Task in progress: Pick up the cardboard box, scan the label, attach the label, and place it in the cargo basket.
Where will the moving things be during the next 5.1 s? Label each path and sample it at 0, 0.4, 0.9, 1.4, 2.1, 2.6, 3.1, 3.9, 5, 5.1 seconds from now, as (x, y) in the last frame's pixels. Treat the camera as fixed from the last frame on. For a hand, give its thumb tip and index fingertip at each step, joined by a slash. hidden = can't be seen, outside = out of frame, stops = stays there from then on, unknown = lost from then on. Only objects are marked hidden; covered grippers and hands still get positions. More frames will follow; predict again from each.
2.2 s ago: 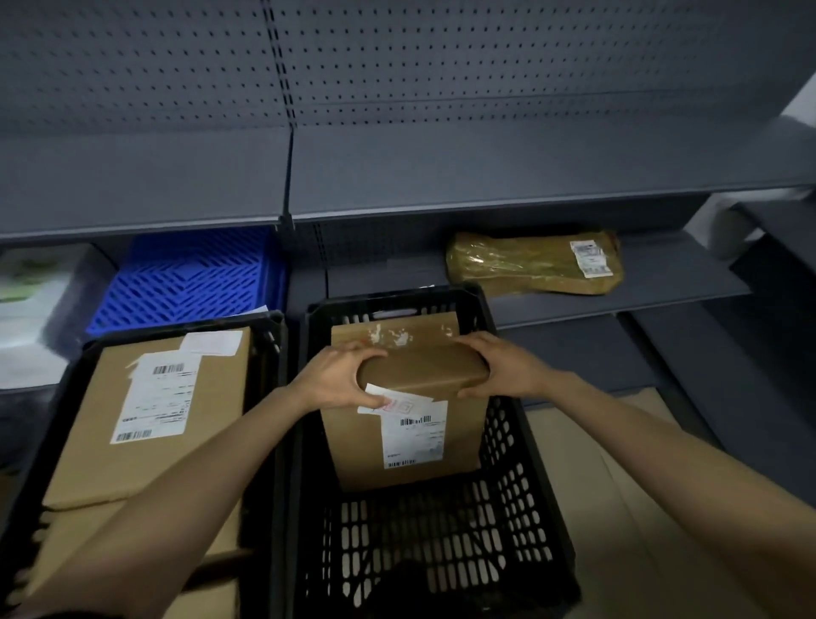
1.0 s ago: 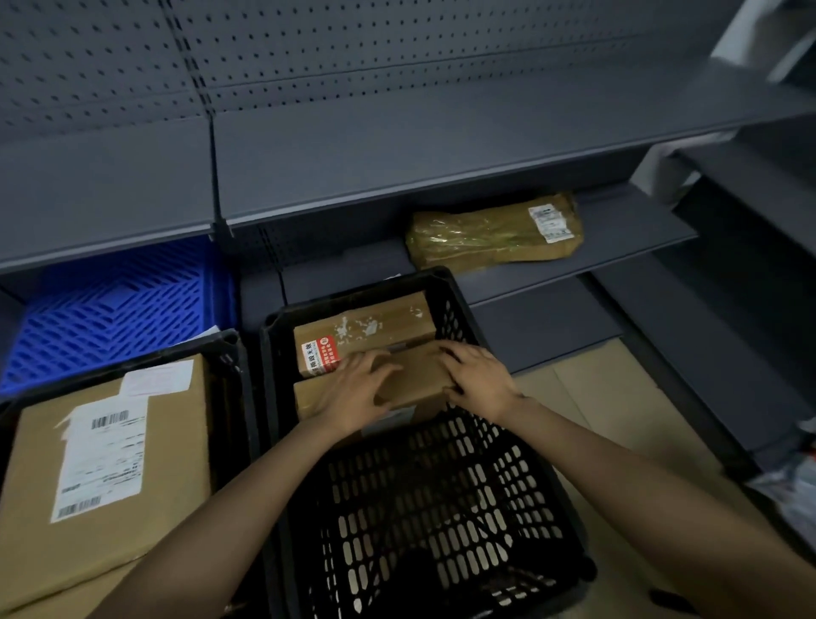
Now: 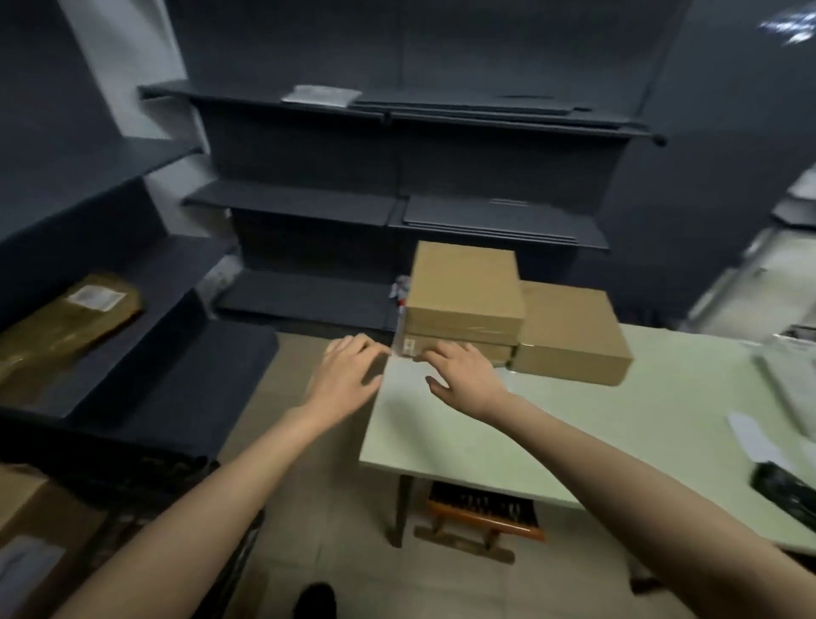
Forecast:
cardboard box with shipping label: (465, 288) (465, 288) (465, 288) (457, 301) (482, 302) (601, 377) (629, 440) (569, 417) (605, 449) (607, 449)
left hand: (379, 377)/(384, 354) (521, 363)/(527, 344) (475, 293)/(474, 279) (434, 278)/(405, 268) (458, 281)/(438, 268) (581, 358)/(558, 343) (615, 407)/(588, 398) (618, 369)/(566, 343) (577, 421)/(562, 421) (578, 419)/(563, 412)
right hand: (429, 376)/(418, 355) (582, 382)/(573, 365) (535, 307)/(530, 296) (497, 279)/(516, 272) (543, 283)/(553, 273) (696, 373)/(698, 354) (726, 445)/(730, 422) (616, 351)/(611, 339) (692, 426)/(693, 425) (694, 429)/(693, 426)

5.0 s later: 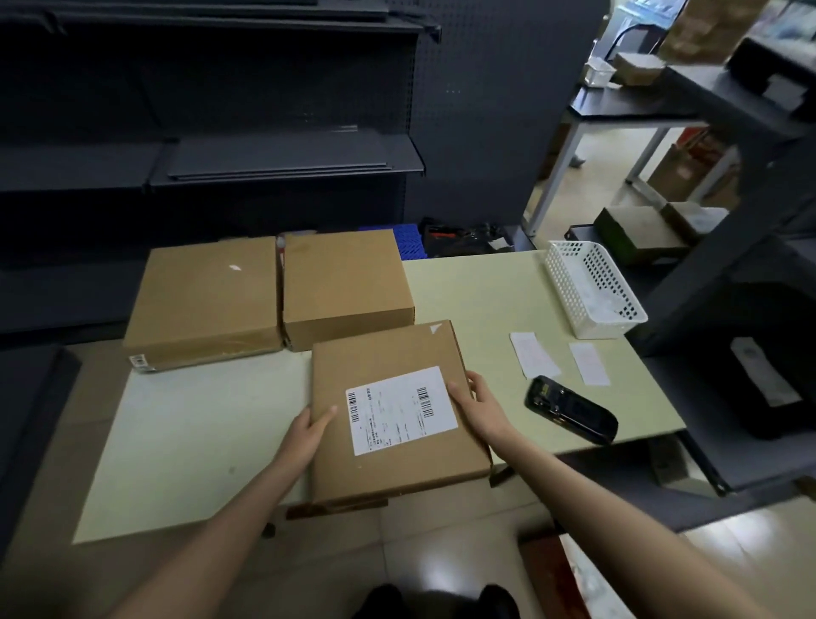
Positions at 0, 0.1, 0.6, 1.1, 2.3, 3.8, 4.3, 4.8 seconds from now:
cardboard box with shipping label: (396, 412) (398, 410) (424, 385) (480, 389) (464, 389) (450, 391) stops
black handheld scanner: (571, 410) (571, 410) (571, 410) (544, 406) (530, 369) (570, 408) stops
small white sticker label: hidden hidden hidden hidden hidden (530, 348) (541, 339) (541, 330)
left hand: (336, 409)/(332, 406) (334, 408)/(329, 398) (359, 374)/(339, 349) (416, 386)/(390, 362) (403, 368)/(362, 341) (399, 388)/(366, 380) (398, 389)/(365, 380) (402, 383)/(362, 364)
right hand: (448, 380)/(460, 371) (451, 382)/(460, 372) (506, 378)/(504, 365) (554, 422)/(569, 386) (555, 392)/(536, 346) (527, 366)/(545, 354) (538, 358)/(551, 369) (545, 343)/(557, 359)

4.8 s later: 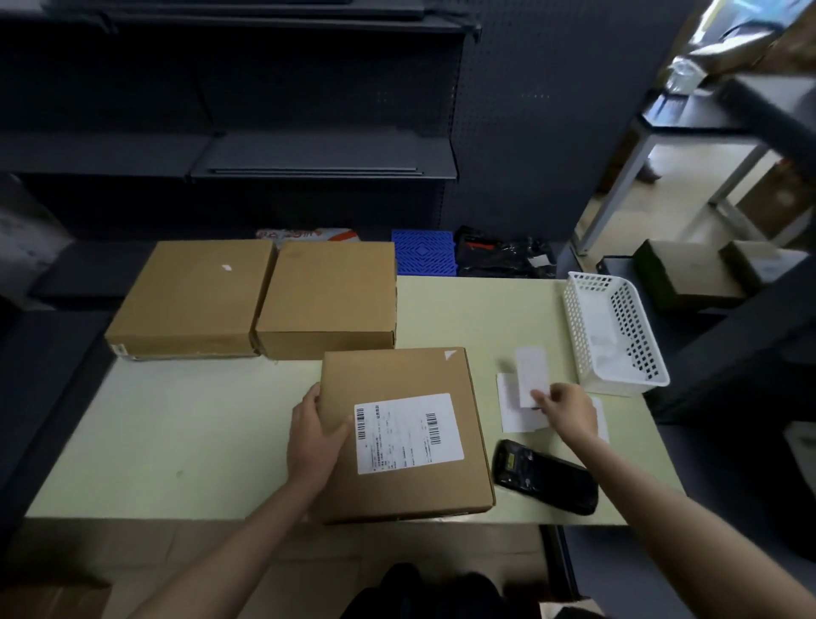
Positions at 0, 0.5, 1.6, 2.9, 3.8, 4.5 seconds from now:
small white sticker label: (532, 376) (448, 351) (406, 407) (429, 405) (417, 412) (413, 402)
left hand: (353, 416)/(319, 387) (425, 338)/(428, 341) (426, 384)/(415, 384) (431, 386)/(434, 385) (432, 376)/(436, 379) (429, 369)/(426, 378)
right hand: (533, 392)/(545, 414) (447, 371)/(463, 398) (437, 360)/(434, 365) (433, 387)/(433, 390) (446, 385)/(441, 389) (440, 392)/(434, 395)

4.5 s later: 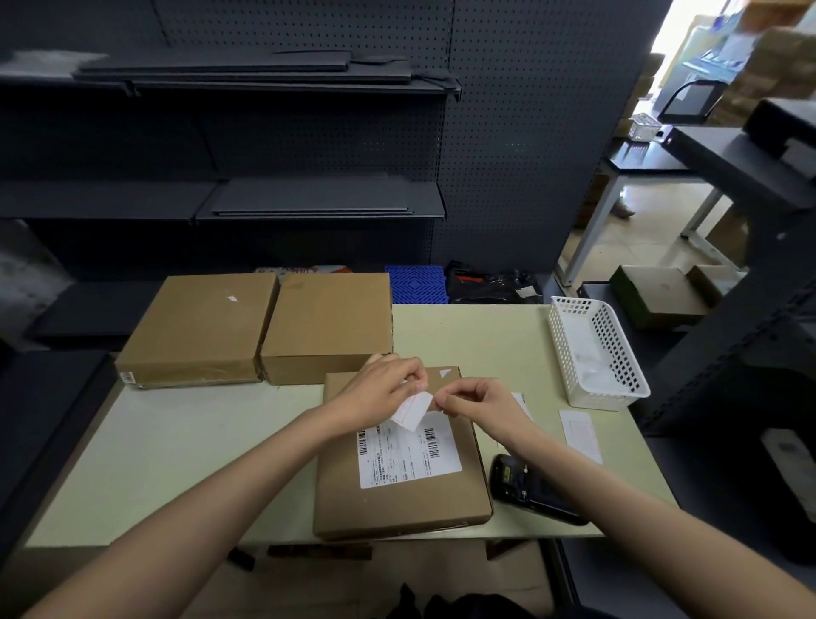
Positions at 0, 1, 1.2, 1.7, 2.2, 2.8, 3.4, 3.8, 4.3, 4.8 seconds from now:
small white sticker label: (412, 410) (429, 405) (431, 406) (430, 408) (413, 375) (472, 356) (484, 344) (445, 362) (404, 380) (403, 382)
label backing paper: hidden hidden hidden hidden (467, 393) (602, 366) hidden hidden hidden hidden
left hand: (425, 378)/(423, 387) (431, 386)/(437, 391) (433, 389)/(441, 391) (424, 395)/(429, 399) (378, 361)/(384, 365) (447, 343)/(442, 327) (457, 336)/(458, 338) (416, 355)/(416, 359) (375, 367)/(372, 377) (378, 373)/(372, 379)
right hand: (436, 399)/(431, 402) (436, 392)/(436, 392) (438, 391)/(439, 392) (443, 402)/(440, 403) (501, 403)/(497, 403) (619, 364)/(616, 365) (554, 338)/(551, 352) (468, 356)/(471, 361) (431, 372)/(437, 380) (422, 377)/(432, 379)

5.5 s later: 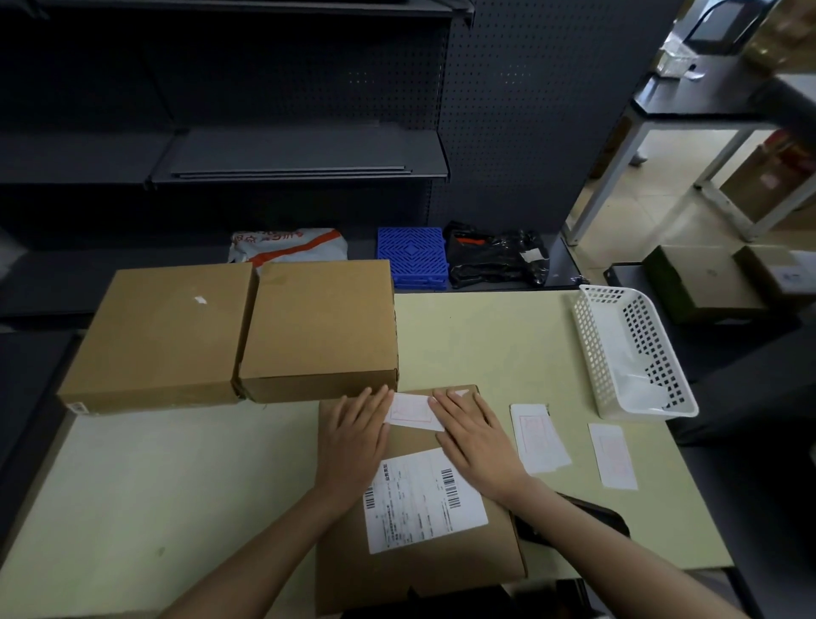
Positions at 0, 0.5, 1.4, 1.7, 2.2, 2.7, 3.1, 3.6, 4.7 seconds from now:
cardboard box with shipping label: (416, 500) (416, 500) (412, 499) (357, 521) outside outside outside outside outside
small white sticker label: (412, 411) (413, 412) (410, 423) (342, 436) outside hidden hidden hidden outside
left hand: (387, 418)/(385, 402) (382, 417)/(380, 401) (317, 524)/(319, 496) (227, 592)/(230, 551) outside unknown
right hand: (440, 432)/(433, 399) (440, 432)/(434, 394) (496, 461)/(480, 458) (452, 461)/(433, 454) (77, 584)/(84, 564) outside outside outside outside

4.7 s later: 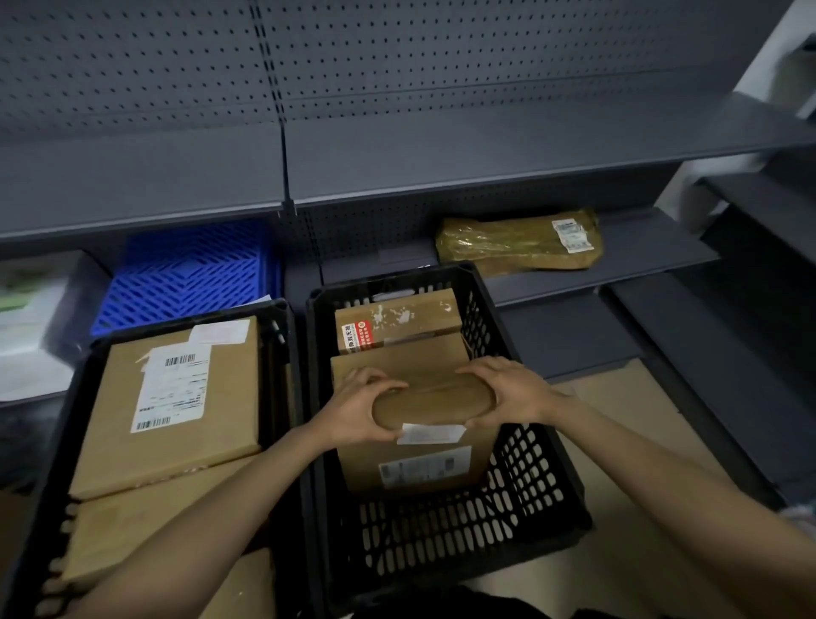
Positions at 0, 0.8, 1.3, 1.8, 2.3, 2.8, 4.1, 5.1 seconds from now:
cardboard box with shipping label: (418, 434) (409, 403) (410, 408) (424, 418) (424, 418) hidden hidden hidden
small white sticker label: (431, 434) (418, 420) (431, 431) hidden hidden hidden hidden hidden
left hand: (405, 431)/(409, 381) (391, 423)/(395, 375) (433, 422)/(441, 380) (623, 474)/(641, 459) outside outside outside unknown
right hand: (464, 422)/(454, 366) (451, 413)/(440, 365) (476, 415)/(467, 374) (695, 520)/(684, 484) outside outside unknown

